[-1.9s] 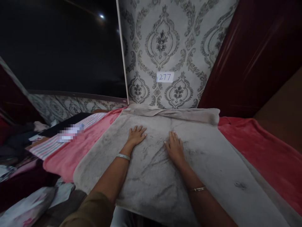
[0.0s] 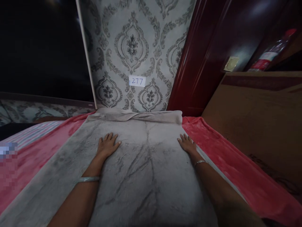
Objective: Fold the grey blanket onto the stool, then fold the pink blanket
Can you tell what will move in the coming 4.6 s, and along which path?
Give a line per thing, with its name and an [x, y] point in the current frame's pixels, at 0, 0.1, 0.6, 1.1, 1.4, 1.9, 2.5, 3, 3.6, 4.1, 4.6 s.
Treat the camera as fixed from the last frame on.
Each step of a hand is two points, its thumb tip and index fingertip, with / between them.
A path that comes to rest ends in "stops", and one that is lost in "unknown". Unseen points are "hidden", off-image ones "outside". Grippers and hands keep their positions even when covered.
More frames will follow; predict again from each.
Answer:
left hand: [119, 142]/[117, 135] [119, 141]/[117, 135] [119, 142]/[116, 135] [108, 135]/[106, 130] [93, 133]/[88, 129] [96, 134]/[92, 130] [105, 134]/[104, 131] [120, 145]/[120, 139] [120, 149]/[120, 142] [118, 193]/[121, 174] outside/[180, 203]
right hand: [178, 139]/[180, 135] [180, 140]/[182, 136] [148, 153]/[148, 144] [149, 144]/[150, 136] [112, 144]/[110, 137] [139, 128]/[141, 124] [182, 140]/[184, 136] [137, 160]/[135, 149] [176, 154]/[177, 147] [165, 188]/[161, 170] [201, 188]/[197, 174]

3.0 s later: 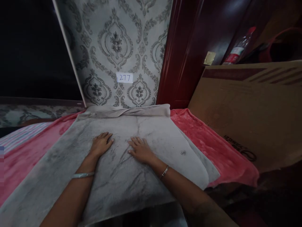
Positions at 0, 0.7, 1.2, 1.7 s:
left hand: [112, 140]/[112, 135] [112, 143]/[112, 137] [112, 179]/[114, 164] [161, 203]/[166, 179]
right hand: [129, 150]/[127, 142] [164, 142]/[165, 136] [153, 170]/[150, 157] [184, 167]/[181, 157]

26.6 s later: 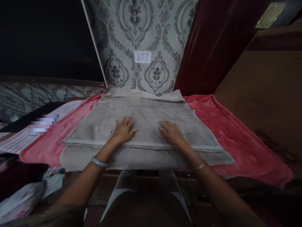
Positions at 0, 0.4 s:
left hand: [135, 130]/[133, 122] [144, 135]/[144, 125]

